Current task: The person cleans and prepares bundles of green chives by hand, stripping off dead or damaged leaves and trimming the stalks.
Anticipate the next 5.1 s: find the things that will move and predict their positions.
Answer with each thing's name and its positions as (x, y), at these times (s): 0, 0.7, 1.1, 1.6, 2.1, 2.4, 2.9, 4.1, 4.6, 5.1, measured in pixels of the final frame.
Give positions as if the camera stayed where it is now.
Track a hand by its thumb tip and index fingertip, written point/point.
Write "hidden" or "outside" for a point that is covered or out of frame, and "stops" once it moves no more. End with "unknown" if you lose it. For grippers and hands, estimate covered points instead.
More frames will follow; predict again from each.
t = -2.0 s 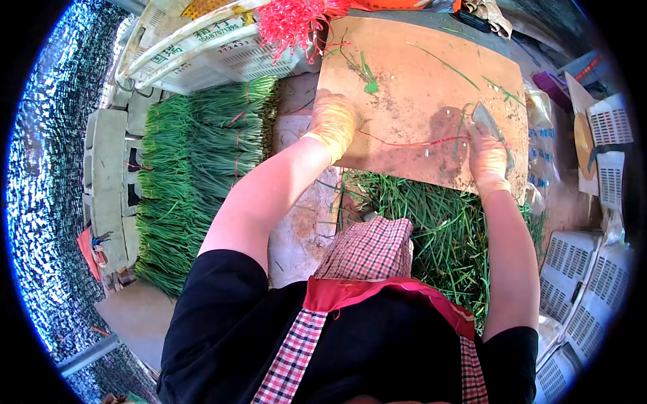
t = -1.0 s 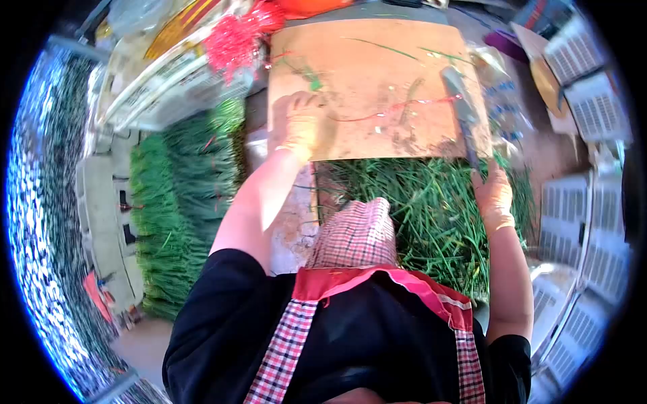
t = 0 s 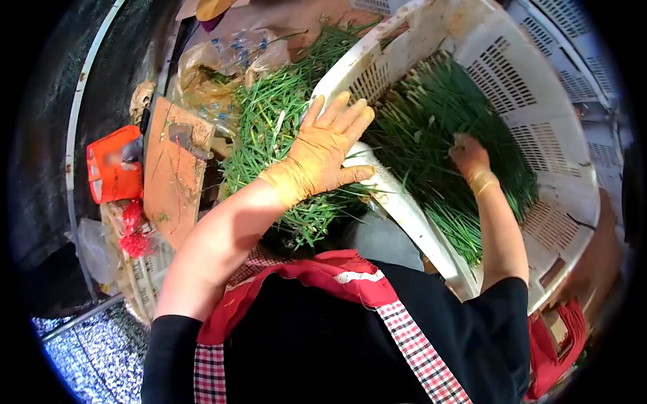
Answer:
bunch of green chives: hidden hidden hidden (459, 114) (455, 114) (490, 121) (59, 196) (106, 260) (132, 251) (80, 302)
left hand: (367, 170)/(371, 112) (371, 172)/(369, 119) (372, 170)/(370, 118) (373, 172)/(371, 120) (370, 171)/(369, 122) (367, 176)/(368, 121) (189, 207)/(122, 57) (143, 273)/(143, 220) (148, 280)/(142, 260) (65, 261)/(62, 253)
right hand: (450, 149)/(456, 136) (449, 83)/(455, 74) (415, 92)/(426, 55) (418, 90)/(423, 67) (434, 85)/(435, 68) (511, 89)/(492, 62) (68, 147)/(69, 71) (92, 251)/(91, 233) (140, 163)/(146, 147) (222, 190)/(216, 178)

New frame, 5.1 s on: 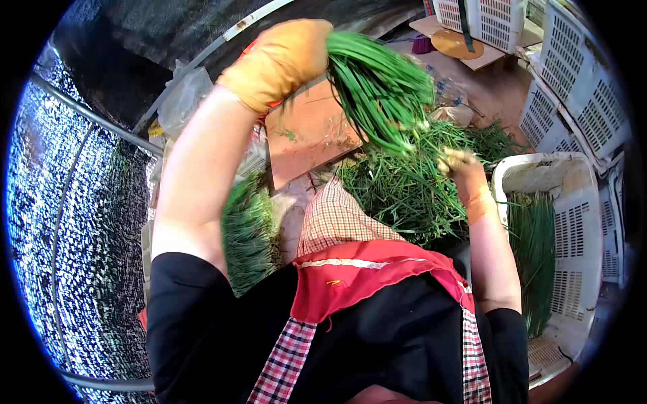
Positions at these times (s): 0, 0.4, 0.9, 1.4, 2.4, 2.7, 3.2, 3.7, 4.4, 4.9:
bunch of green chives: (369, 79) (395, 83) (351, 220) (341, 219) (338, 222) (342, 222) (341, 224) (340, 224) (340, 225) (340, 231)
left hand: (329, 48)/(323, 42) (355, 52)/(353, 48) (320, 241)/(323, 238) (316, 242)/(322, 237) (304, 249)/(309, 237) (305, 252)/(301, 244) (297, 240)/(309, 239) (306, 250)/(311, 240) (303, 250)/(300, 245) (304, 257)/(298, 245)
right hand: (448, 159)/(445, 150) (442, 161)/(447, 145) (400, 207)/(397, 201) (353, 208)/(365, 204) (383, 205)/(381, 203) (377, 192)/(377, 203) (387, 202)/(389, 205) (380, 195)/(380, 195) (370, 192)/(375, 180) (393, 195)/(387, 190)

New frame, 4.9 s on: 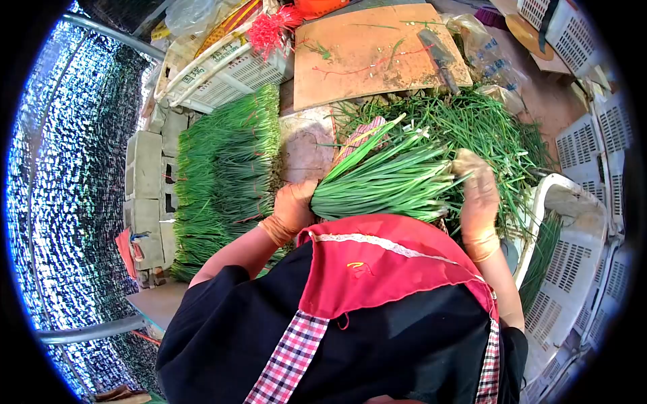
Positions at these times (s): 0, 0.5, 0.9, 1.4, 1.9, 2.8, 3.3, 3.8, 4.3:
bunch of green chives: (376, 184) (380, 188) (380, 187) (376, 188) (376, 188) (356, 165) (356, 164) (360, 164) (363, 162)
left hand: (329, 208)/(326, 192) (324, 205)/(327, 190) (324, 204)/(328, 184) (322, 200)/(331, 177) (323, 204)/(330, 182) (317, 195)/(323, 186) (315, 197)/(324, 184) (320, 196)/(331, 185) (321, 193)/(331, 184)
right hand: (465, 171)/(462, 163) (421, 156)/(414, 143) (461, 128)/(467, 92) (487, 119)/(489, 105) (482, 139)/(478, 137) (517, 148)/(522, 139) (435, 170)/(423, 150) (502, 166)/(505, 148) (430, 188)/(433, 176)

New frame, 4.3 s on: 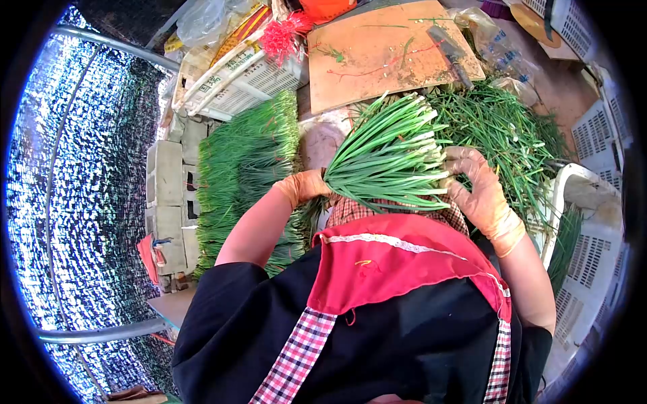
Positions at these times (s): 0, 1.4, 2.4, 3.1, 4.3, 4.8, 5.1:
bunch of green chives: (382, 162) (384, 161) (379, 162) (380, 164) (388, 171) (388, 174) (381, 179)
left hand: (342, 194)/(352, 184) (347, 193)/(358, 182) (345, 194)/(341, 194) (348, 195)/(349, 196) (339, 186)/(336, 180) (333, 183)/(327, 176) (328, 181)/(325, 174)
right hand: (448, 183)/(450, 170) (508, 147)/(517, 137) (438, 177)/(440, 157) (441, 187)/(447, 158) (449, 144)/(449, 137) (521, 148)/(529, 131) (442, 159)/(432, 148)

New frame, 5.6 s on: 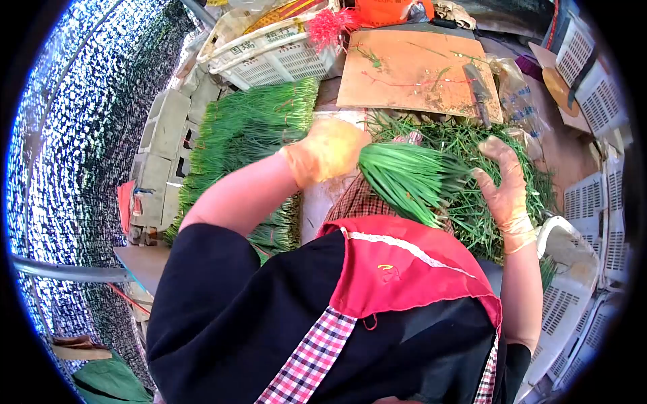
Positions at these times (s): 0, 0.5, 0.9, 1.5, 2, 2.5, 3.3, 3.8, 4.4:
bunch of green chives: (402, 177) (539, 134) (548, 138) (516, 107) (456, 61) (406, 68) (447, 69) (446, 61) (423, 61)
left hand: (358, 153)/(355, 149) (545, 105)/(560, 73) (428, 24)/outside (539, 109)/(548, 96) (455, 37)/(465, 38) (391, 41)/(401, 39) (450, 45)/(456, 47) (449, 41)/(446, 36) (414, 31)/(421, 30)
right hand: (477, 175)/(485, 147) (523, 134)/(517, 111) (547, 130)/(530, 101) (506, 75)/(501, 46) (520, 181)/(496, 184) (567, 192)/(553, 188) (507, 172)/(504, 164) (503, 168)/(501, 171) (562, 138)/(562, 123)

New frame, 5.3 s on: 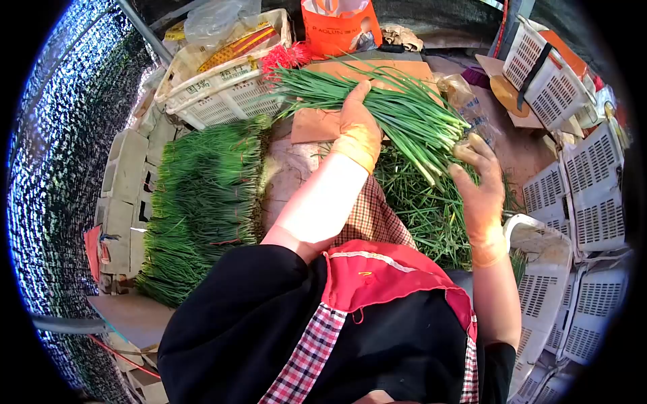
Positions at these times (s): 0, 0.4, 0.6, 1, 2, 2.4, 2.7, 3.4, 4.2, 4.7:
bunch of green chives: (382, 111) (392, 114) (392, 117) (389, 119) (399, 125) (398, 124) (396, 127) (416, 132) (384, 117) (355, 107)
left hand: (366, 83)/(376, 84) (363, 85)/(380, 88) (363, 86)/(385, 85) (357, 84)/(385, 85) (369, 91)/(394, 88) (371, 93)/(396, 88) (371, 94)/(389, 93) (400, 98)/(411, 101) (358, 81)/(378, 84) (320, 77)/(345, 71)
right hand: (455, 170)/(462, 153) (436, 178)/(440, 170) (464, 171)/(474, 160) (478, 160)/(479, 148) (469, 163)/(471, 155) (458, 162)/(461, 158) (465, 162)/(466, 165) (480, 189)/(477, 177) (448, 154)/(447, 147) (475, 209)/(486, 189)

